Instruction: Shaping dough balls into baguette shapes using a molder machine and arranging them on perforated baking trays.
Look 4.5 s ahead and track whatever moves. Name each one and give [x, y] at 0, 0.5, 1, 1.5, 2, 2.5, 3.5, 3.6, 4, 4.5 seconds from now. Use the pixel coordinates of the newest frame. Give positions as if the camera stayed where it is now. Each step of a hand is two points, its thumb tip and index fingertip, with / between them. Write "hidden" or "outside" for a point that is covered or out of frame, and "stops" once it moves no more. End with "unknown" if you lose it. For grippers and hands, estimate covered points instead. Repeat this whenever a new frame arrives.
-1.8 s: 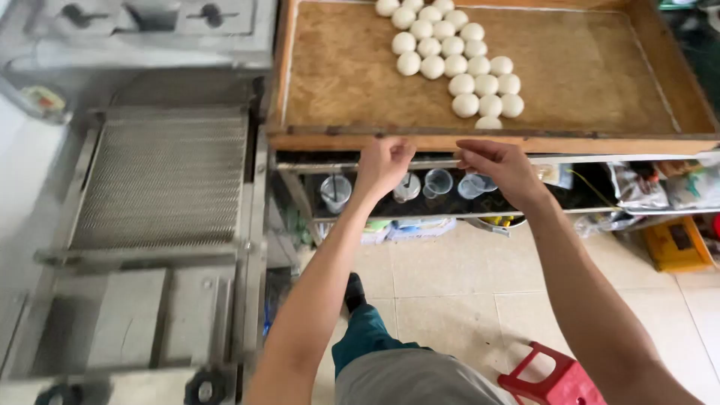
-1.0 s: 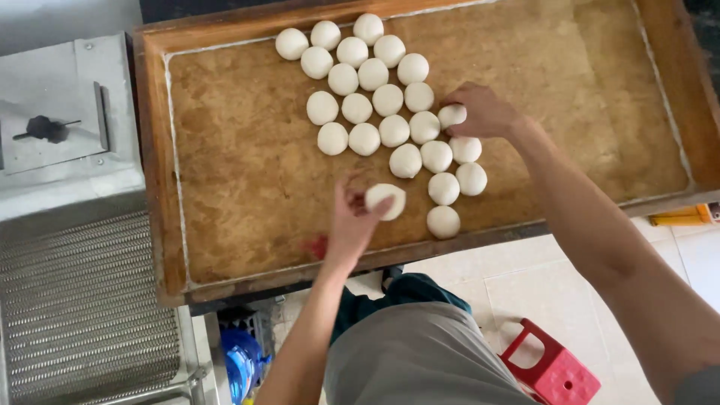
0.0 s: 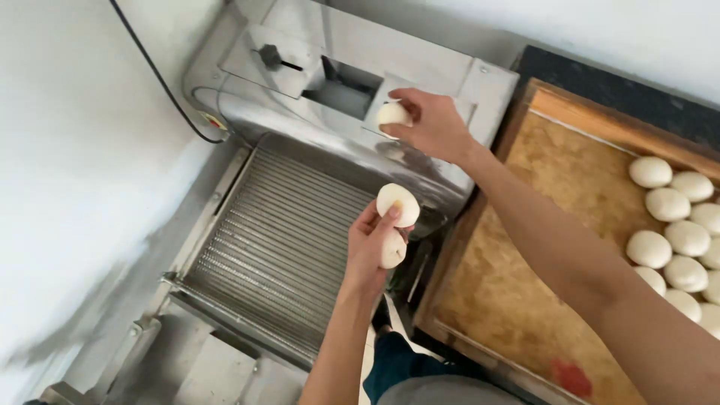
round dough ball: [390, 247] [373, 174] [361, 117] [362, 94] hidden hidden hidden hidden hidden hidden
round dough ball: [397, 205] [335, 109] hidden hidden hidden hidden hidden hidden hidden hidden
round dough ball: [650, 172] [650, 172] [650, 172] [650, 172] [593, 163] [532, 173] [361, 199] [364, 189] [387, 173] [385, 99]
round dough ball: [692, 187] [692, 187] [692, 187] [692, 187] [692, 187] [673, 172] [352, 159] [350, 146] [354, 89] hidden
round dough ball: [719, 228] [719, 228] [719, 228] [719, 228] [719, 228] outside [356, 112] [359, 120] hidden hidden
left hand: [395, 210]/[391, 198] [352, 136]/[371, 134] [322, 133]/[352, 112] [416, 158]/[445, 146] [597, 179]/[573, 157] [610, 150]/[580, 151] [334, 168]/[360, 169] [331, 163]/[364, 159] [340, 172]/[389, 151] [346, 157]/[370, 135]
right hand: [386, 132]/[393, 94] [366, 135]/[376, 110] [361, 129]/[367, 104] [467, 85]/[461, 77] [690, 225]/[714, 218] [653, 178]/[688, 166] [354, 113]/[353, 92] [374, 108]/[373, 95] [365, 114]/[374, 100] [385, 112]/[396, 88]

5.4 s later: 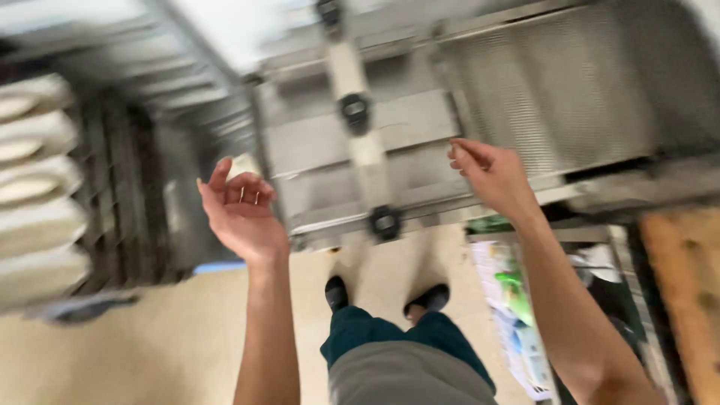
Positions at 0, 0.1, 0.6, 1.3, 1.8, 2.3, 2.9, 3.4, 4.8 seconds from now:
shaped dough log: hidden [246, 174] [262, 146] outside [26, 230] stops
shaped dough log: hidden hidden hidden [16, 222] [254, 152] outside outside outside outside
shaped dough log: hidden hidden hidden hidden hidden hidden hidden [269, 129] outside
left hand: [197, 188]/[221, 163] [128, 237]/[150, 211] outside/[21, 259] outside/[7, 232] outside outside outside outside outside
right hand: [459, 152]/[455, 143] [369, 160]/[369, 155] [275, 148]/[290, 147] outside [241, 153]/[259, 148] outside outside [249, 141]/[256, 121] [70, 94]/[72, 83]

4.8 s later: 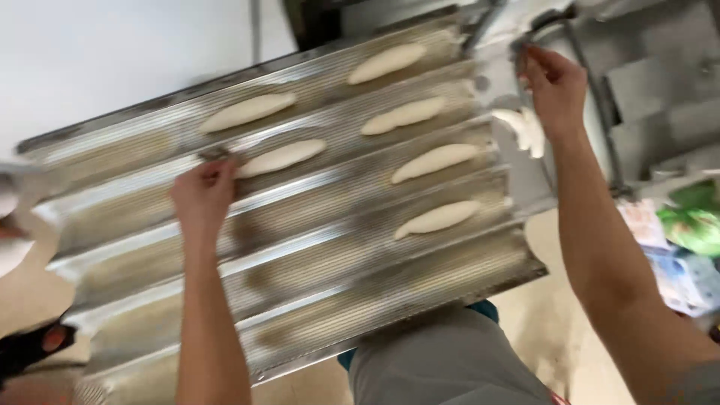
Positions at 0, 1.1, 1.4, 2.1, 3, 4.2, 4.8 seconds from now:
shaped dough log: [281, 158] [299, 139] stops
shaped dough log: hidden [414, 163] [315, 195] [329, 189] stops
shaped dough log: hidden [532, 129] [532, 129] [534, 119] [335, 238] [359, 236] [359, 236]
shaped dough log: [497, 148] [497, 148] [497, 148] [497, 148] hidden [590, 139] [552, 267]
left hand: [235, 161]/[226, 173] [406, 159]/[392, 156] [298, 204]/[277, 207] [392, 162]/[382, 165] [311, 239]/[300, 233] [577, 169]/[550, 156] [500, 253]/[480, 248]
right hand: [529, 63]/[526, 51] [446, 177]/[435, 148] [334, 203]/[327, 186] [535, 128]/[543, 121] [350, 252]/[341, 233] [607, 132]/[576, 131] [557, 248]/[554, 235]

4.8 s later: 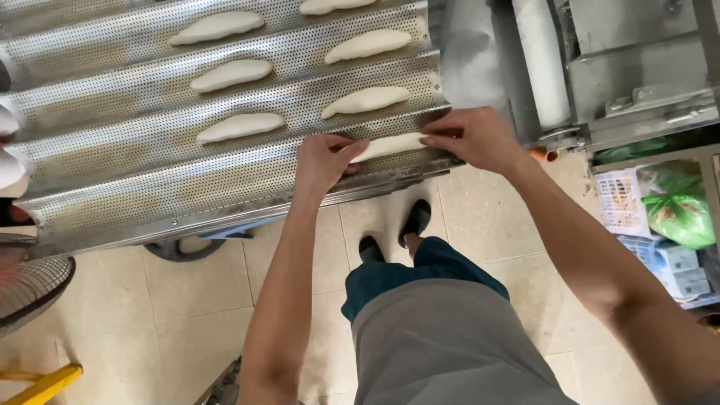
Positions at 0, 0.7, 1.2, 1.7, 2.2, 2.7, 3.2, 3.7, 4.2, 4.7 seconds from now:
shaped dough log: [391, 145] [477, 57] hidden hidden hidden hidden hidden hidden hidden hidden
left hand: [367, 146]/[357, 147] [688, 77]/[664, 78] outside outside outside outside outside outside outside outside
right hand: [427, 146]/[425, 131] outside outside outside outside outside outside outside outside outside

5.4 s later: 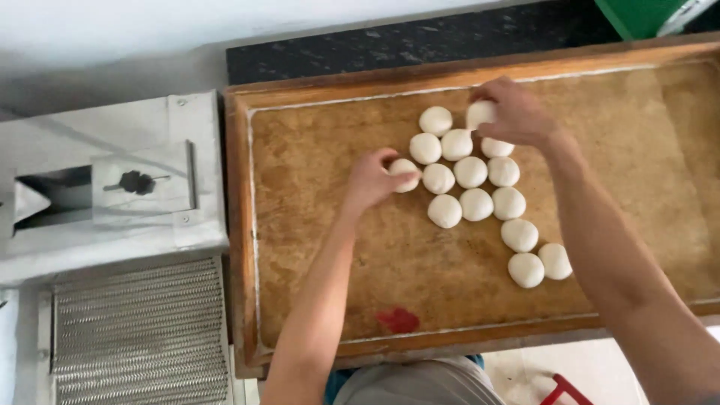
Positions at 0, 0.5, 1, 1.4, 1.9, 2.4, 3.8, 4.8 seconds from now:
round dough ball: [341, 191] [292, 223] [208, 225] [208, 209] [159, 155] hidden hidden hidden
round dough ball: [403, 174] [280, 187] [159, 201] [105, 162] hidden hidden hidden hidden
round dough ball: [481, 115] [283, 108] [174, 156] hidden hidden hidden hidden hidden
left hand: [418, 179]/[400, 156] [330, 194]/[305, 175] [192, 199]/[221, 180] [198, 206]/[226, 176] [183, 229]/[207, 188] outside/[150, 394] outside outside
right hand: [477, 134]/[471, 97] [294, 97]/[287, 83] [181, 146]/[182, 136] [176, 148]/[175, 130] [178, 158]/[182, 132] [260, 168]/[256, 149] outside outside

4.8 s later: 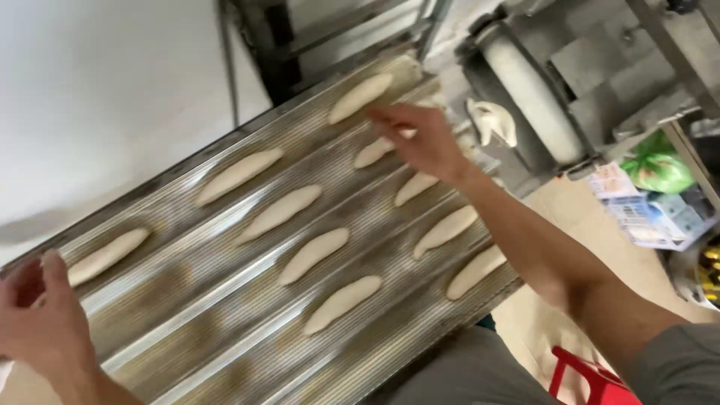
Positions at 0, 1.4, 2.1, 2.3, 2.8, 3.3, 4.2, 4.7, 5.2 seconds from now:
shaped dough log: hidden [274, 239] [144, 303] stops
shaped dough log: hidden hidden hidden hidden [512, 97] [317, 248] [180, 352] stops
shaped dough log: hidden hidden hidden hidden hidden hidden [529, 125] [510, 107] [442, 184]
left hand: [49, 262]/[35, 264] [242, 256]/[236, 242] [67, 337]/[50, 339] [235, 247]/[228, 241] [470, 126]/[457, 125] [301, 255]/[274, 237] [159, 340]/[151, 350] [447, 164]/[432, 160] [414, 189]/[408, 184]
right hand: [376, 129]/[365, 113] [304, 254]/[278, 230] [378, 131]/[372, 111] [514, 103]/[523, 92] [512, 90]/[508, 90] [348, 258]/[326, 242] [534, 90]/[529, 85] [504, 103]/[519, 99] [462, 196]/[451, 169]

